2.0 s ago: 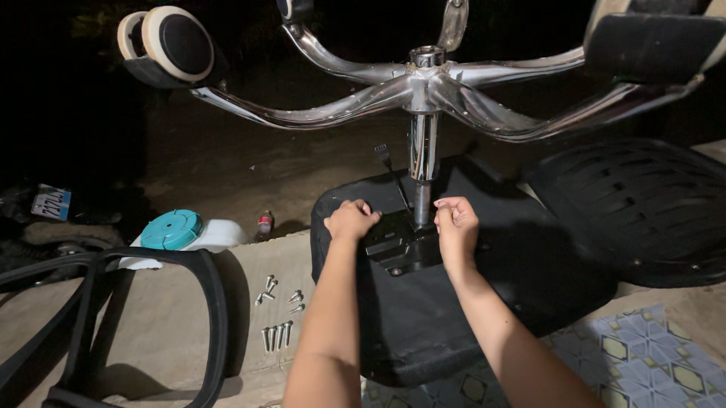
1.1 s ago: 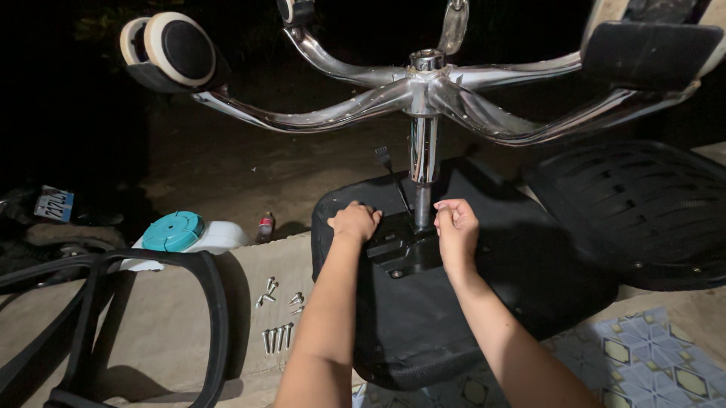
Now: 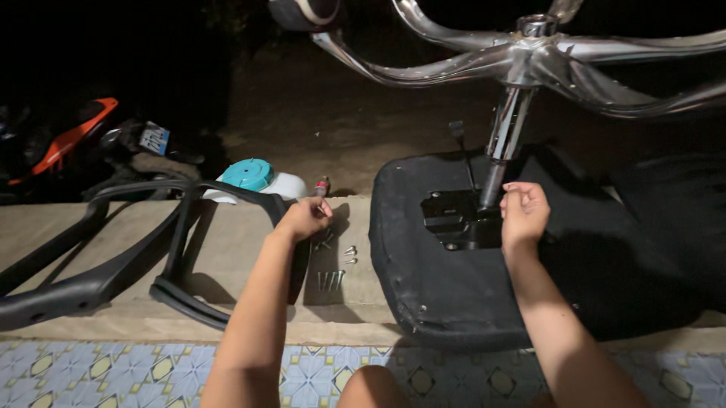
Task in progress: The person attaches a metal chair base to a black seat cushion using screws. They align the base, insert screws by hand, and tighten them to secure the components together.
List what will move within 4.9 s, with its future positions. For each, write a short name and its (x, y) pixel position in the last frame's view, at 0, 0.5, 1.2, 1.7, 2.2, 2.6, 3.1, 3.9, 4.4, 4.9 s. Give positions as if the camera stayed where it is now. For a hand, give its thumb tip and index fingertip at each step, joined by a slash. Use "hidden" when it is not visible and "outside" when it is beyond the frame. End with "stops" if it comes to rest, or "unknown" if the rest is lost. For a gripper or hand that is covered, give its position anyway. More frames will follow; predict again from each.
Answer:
short silver screw: (329, 215) (355, 244) (354, 246) (359, 250) (360, 249) (358, 246) (359, 249) hidden hidden hidden
left hand: (331, 219)/(329, 213) (353, 240)/(355, 235) (350, 274)/(362, 235) (355, 264)/(361, 246) (356, 261)/(363, 241) (356, 256)/(360, 239) (360, 240)/(357, 224) (456, 131)/(467, 123) (460, 155)/(464, 157) (485, 134)/(480, 157)
right hand: (512, 187)/(509, 187) (516, 185)/(513, 186) (501, 184)/(499, 187) (502, 185)/(499, 186) (503, 184)/(500, 186) (503, 182)/(500, 184) (504, 182)/(501, 184) (533, 184)/(527, 184) (596, 129)/(586, 132) (662, 98)/(656, 103)

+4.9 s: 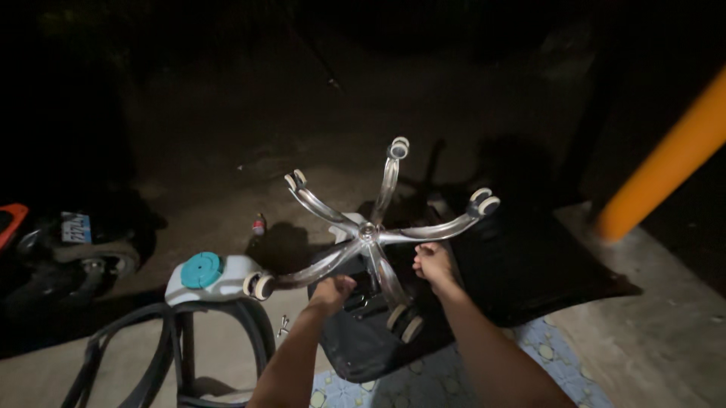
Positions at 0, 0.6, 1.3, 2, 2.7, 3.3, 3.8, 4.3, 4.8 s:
chrome wheeled chair base with black mounting plate: (369, 238) (369, 238) (376, 242) (377, 238) (388, 237) (414, 247) (427, 363) outside outside
left hand: (350, 287)/(352, 292) (347, 278)/(348, 272) (362, 298)/(357, 299) (378, 313)/(374, 301) (329, 330)/(309, 328) (275, 348)/(277, 341) outside outside outside
right hand: (418, 250)/(418, 250) (413, 241)/(417, 242) (408, 260)/(406, 240) (404, 254)/(406, 244) (418, 249)/(417, 246) (444, 282)/(446, 283) (450, 399)/(448, 403) outside outside

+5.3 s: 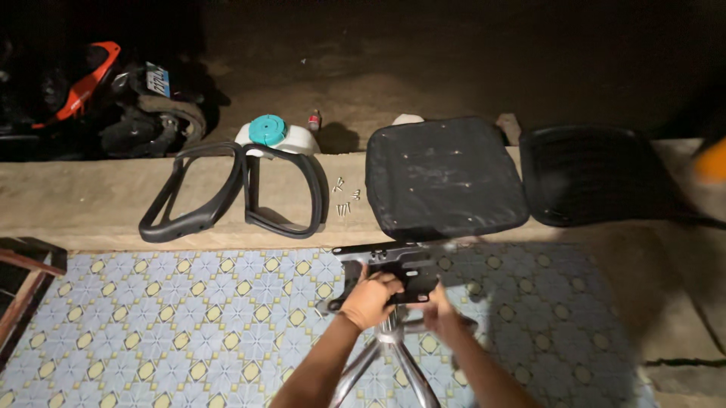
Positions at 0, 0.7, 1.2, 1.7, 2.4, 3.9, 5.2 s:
chrome wheeled chair base with black mounting plate: (389, 322) (378, 297) (379, 299) (377, 306) (371, 309) (371, 301) (371, 301)
left hand: (391, 306)/(400, 290) (374, 282)/(379, 277) (372, 284)/(379, 281) (380, 292)/(382, 285) (361, 323)/(368, 299) (371, 248)/(370, 255) (350, 219)/(351, 222)
right hand: (435, 284)/(426, 295) (403, 271)/(403, 275) (404, 275)/(402, 274) (402, 287)/(399, 286) (408, 305)/(410, 312) (408, 266)/(409, 267) (404, 264)/(401, 263)

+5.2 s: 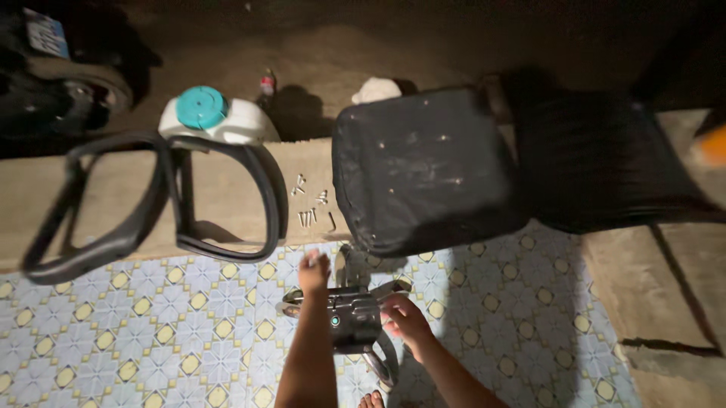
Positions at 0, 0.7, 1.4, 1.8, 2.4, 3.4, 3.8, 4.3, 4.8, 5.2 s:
left hand: (321, 250)/(322, 253) (223, 320)/(270, 285) (252, 329)/(286, 295) (284, 310)/(297, 323) (308, 284)/(308, 288) (357, 330)/(354, 318) (353, 328)/(341, 309) (312, 335)/(311, 328) (351, 357)/(326, 330) (343, 339)/(319, 325)
right hand: (389, 309)/(385, 305) (515, 228)/(477, 232) (572, 226)/(528, 227) (419, 274)/(414, 280) (354, 260)/(353, 258) (386, 271)/(381, 270) (382, 304)/(380, 302) (378, 370)/(380, 360) (375, 355)/(377, 335) (369, 349)/(372, 337)

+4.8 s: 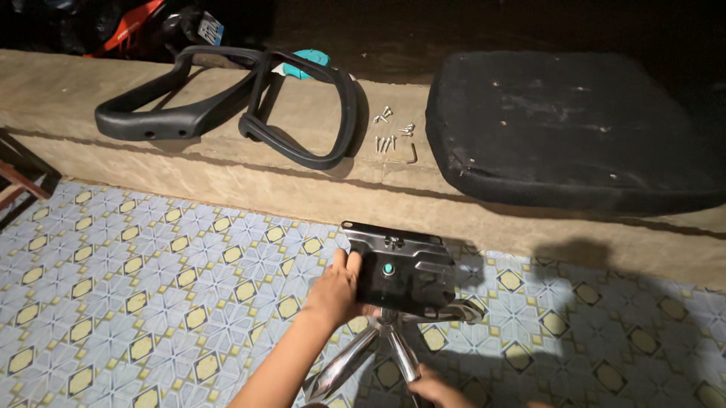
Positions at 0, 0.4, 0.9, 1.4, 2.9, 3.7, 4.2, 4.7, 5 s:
chrome wheeled chair base with black mounting plate: (388, 308) (386, 302) (374, 296) (379, 346) outside outside outside outside outside
left hand: (377, 317)/(355, 265) (374, 294)/(348, 260) (331, 258)/(300, 232) (272, 229)/(213, 208) (490, 52)/(487, 96) (583, 93)/(576, 98) (577, 117)/(561, 118) (578, 128)/(554, 144) (597, 52)/(594, 76)
right hand: (401, 382)/(411, 358) (395, 370)/(404, 358) (383, 374)/(390, 359) outside unknown

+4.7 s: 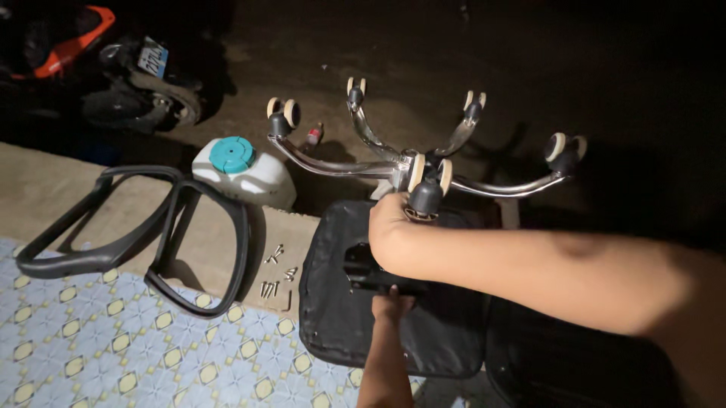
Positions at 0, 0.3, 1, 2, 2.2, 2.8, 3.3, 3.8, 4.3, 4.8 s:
chrome wheeled chair base with black mounting plate: (403, 184) (407, 181) (423, 196) (410, 195) (412, 197) (387, 205) (393, 210) (392, 219) (379, 221) (386, 218)
left hand: (402, 283)/(392, 285) (387, 271)/(398, 269) (383, 260)/(411, 249) (383, 278)/(394, 255) (381, 271)/(394, 253) (350, 309)/(346, 306) (360, 298)/(339, 278) (362, 289)/(349, 280) (369, 303)/(359, 275) (342, 279)/(337, 290)
right hand: (424, 244)/(416, 228) (434, 249)/(422, 243) (421, 398)/(403, 353) (454, 238)/(458, 213) (453, 238)/(457, 212) (464, 295)/(459, 289) (429, 288)/(428, 277) (418, 297)/(418, 284) (410, 287)/(410, 277) (414, 290)/(418, 286)

